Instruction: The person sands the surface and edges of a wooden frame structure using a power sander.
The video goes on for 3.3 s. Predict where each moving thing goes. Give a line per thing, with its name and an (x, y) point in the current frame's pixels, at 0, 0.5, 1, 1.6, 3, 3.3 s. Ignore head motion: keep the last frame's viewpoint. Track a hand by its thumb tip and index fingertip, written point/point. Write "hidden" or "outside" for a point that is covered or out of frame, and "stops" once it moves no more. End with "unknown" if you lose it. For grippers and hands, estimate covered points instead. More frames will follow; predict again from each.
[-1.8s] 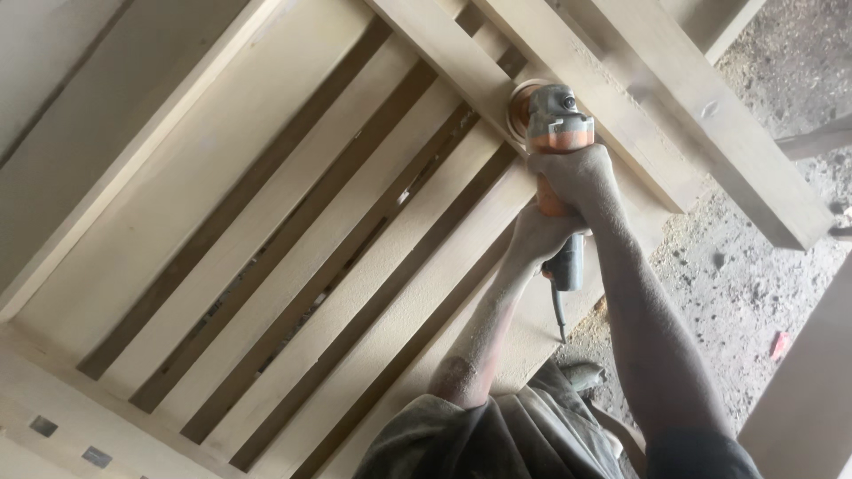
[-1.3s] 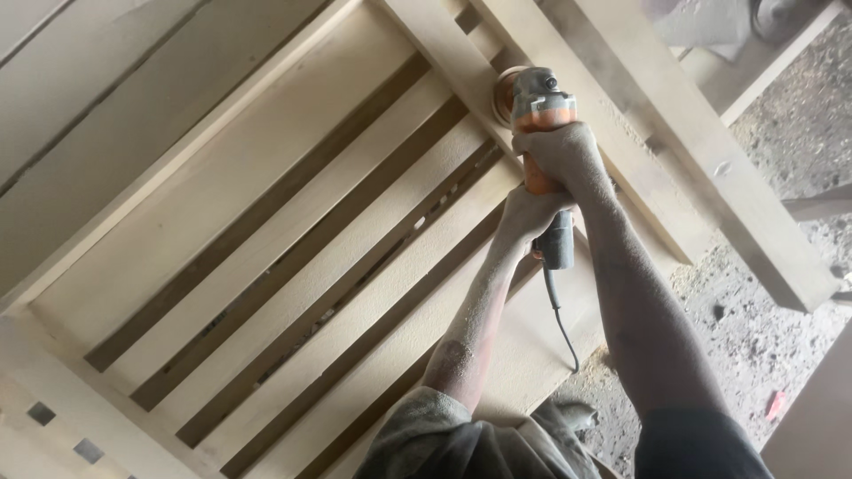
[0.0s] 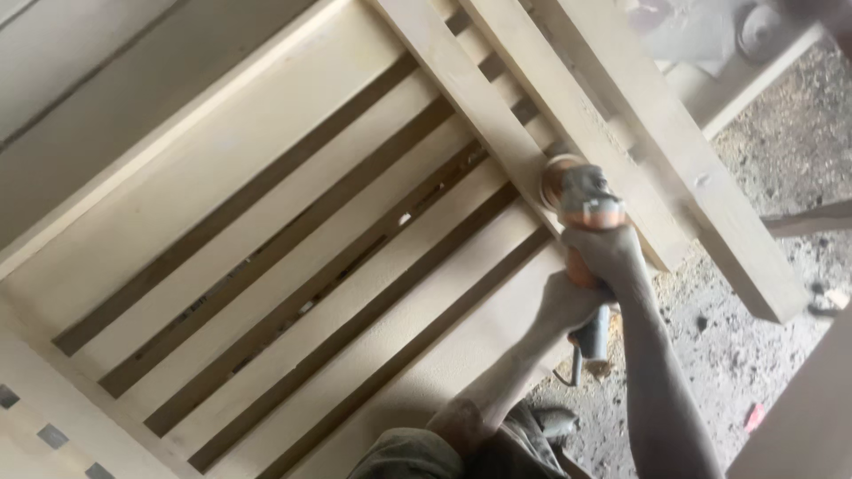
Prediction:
orange and grey power sander: (590, 242) (573, 208) (556, 190) (611, 302) (573, 270) (554, 254)
black power cord: (566, 381) (555, 369) (558, 351) (576, 426) (548, 402) (544, 401)
left hand: (618, 295)/(603, 290) (599, 268)/(584, 264) (590, 248)/(576, 248) (627, 358)/(611, 351) (575, 318)/(564, 322) (557, 311)/(553, 310)
right hand: (567, 238)/(585, 220) (552, 210)/(562, 194) (533, 194)/(549, 180) (590, 298)/(599, 287) (564, 270)/(570, 264) (549, 260)/(556, 260)

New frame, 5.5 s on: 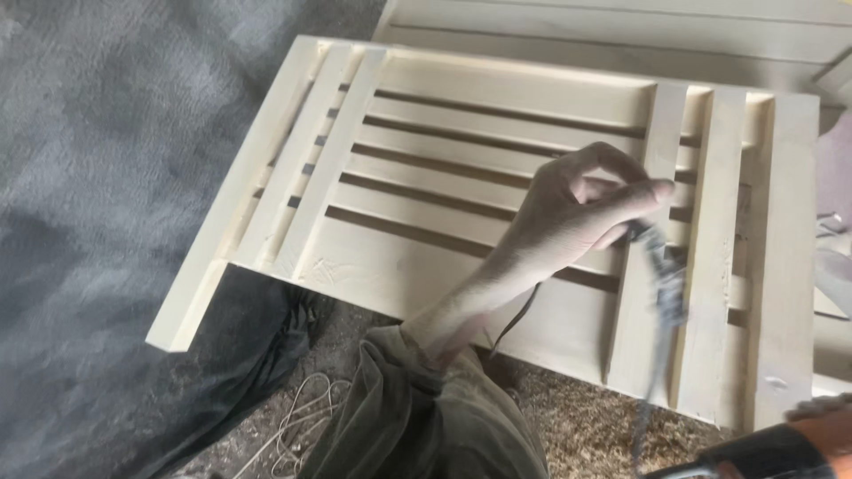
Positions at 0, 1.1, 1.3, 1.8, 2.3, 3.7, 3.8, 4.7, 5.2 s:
orange and grey power sander: hidden (635, 280) (634, 268) (649, 219) (658, 178) (659, 213) (657, 202) (666, 147) (661, 208)
black power cord: (646, 239) (488, 348) (491, 337) (510, 301) (533, 271) (538, 288) (541, 282) (571, 253) (546, 287)
left hand: (648, 199)/(641, 196) (609, 326)/(614, 320) (609, 313)/(614, 306) (630, 259)/(632, 257) (646, 219)/(646, 217) (653, 248)/(651, 247) (653, 240)/(651, 237) (666, 188)/(661, 192) (659, 246)/(658, 243)

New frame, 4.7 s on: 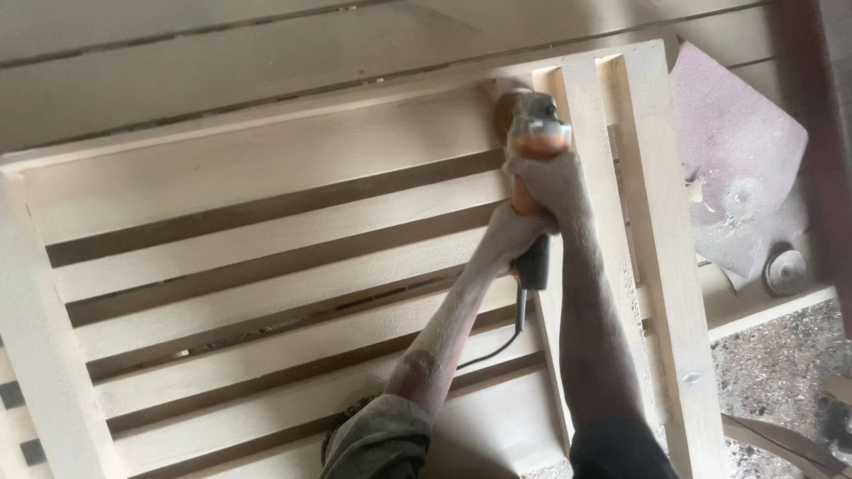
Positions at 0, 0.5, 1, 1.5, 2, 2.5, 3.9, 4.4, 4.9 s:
orange and grey power sander: (535, 170) (557, 255) (534, 145) (558, 254) (546, 261) (528, 150) (540, 195) (552, 220) (527, 135)
black power cord: (490, 355) (486, 419) (498, 338) (490, 418) (473, 424) (480, 343) (491, 371) (500, 381) (485, 341)
left hand: (555, 233)/(547, 228) (575, 315)/(568, 298) (560, 201)/(550, 196) (580, 311)/(573, 289) (562, 321)/(554, 302) (547, 210)/(538, 207) (558, 250)/(553, 242) (571, 271)/(564, 259) (552, 188)/(542, 186)
right hand: (514, 171)/(528, 159) (536, 250)/(552, 242) (515, 144)/(534, 132) (540, 250)/(549, 237) (526, 257)/(541, 251) (508, 151)/(531, 137) (522, 187)/(532, 174) (532, 210)/(544, 198) (509, 135)/(528, 122)

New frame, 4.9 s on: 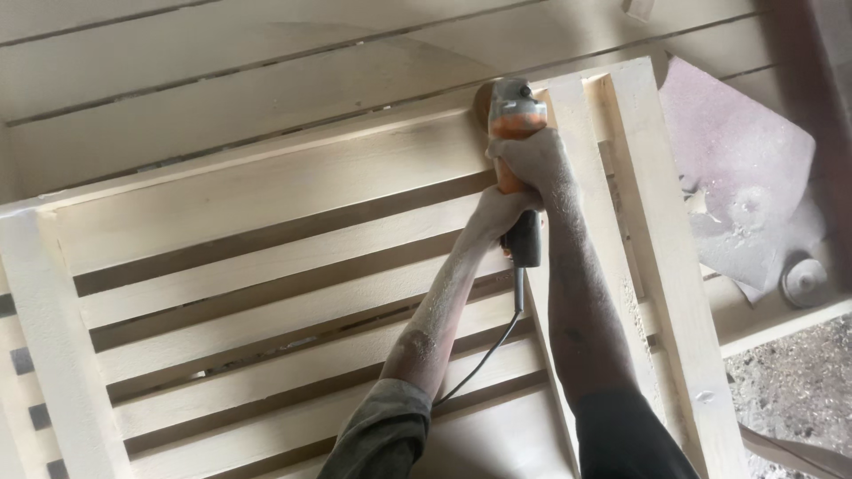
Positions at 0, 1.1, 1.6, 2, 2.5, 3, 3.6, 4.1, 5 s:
orange and grey power sander: (516, 157) (549, 232) (540, 198) (575, 359) (534, 243) (533, 286) outside (600, 405) (611, 371)
black power cord: (482, 362) (501, 398) (506, 380) (425, 414) (488, 405) (474, 437) (394, 439) (395, 435) (480, 472)
left hand: (543, 208)/(535, 206) (571, 288)/(565, 277) (567, 251)/(560, 244) (599, 418)/(584, 383) (550, 300)/(544, 285) (536, 345)/(533, 328) outside (587, 465)/(583, 439) (587, 423)/(585, 410)
right hand: (497, 158)/(518, 144) (529, 229)/(545, 221) (525, 195)/(541, 190) (554, 350)/(571, 346) (517, 238)/(529, 227) (523, 273)/(532, 278) (558, 470)/(575, 472) (589, 402)/(601, 399) (602, 358)/(607, 359)

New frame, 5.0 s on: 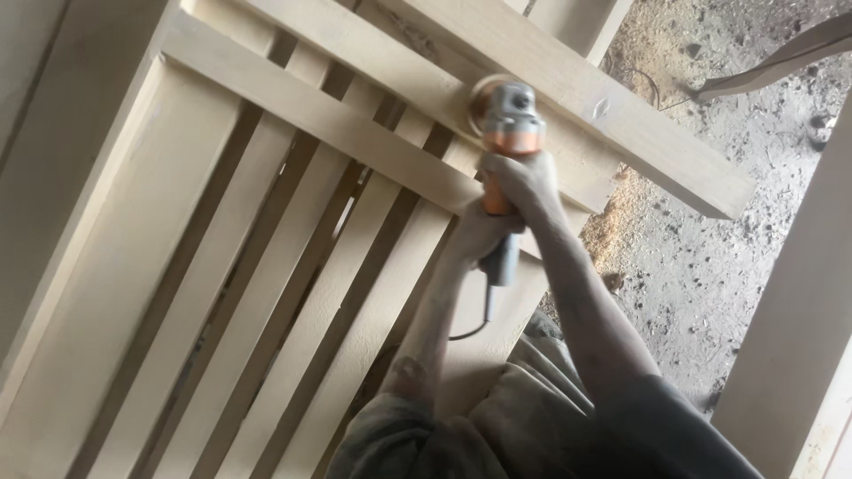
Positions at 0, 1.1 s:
orange and grey power sander: (507, 166) (739, 235)
black power cord: (469, 334) (556, 378)
left hand: (524, 224)/(520, 213) (592, 403)/(570, 381)
right hand: (483, 166)/(497, 159) (747, 223)/(723, 195)

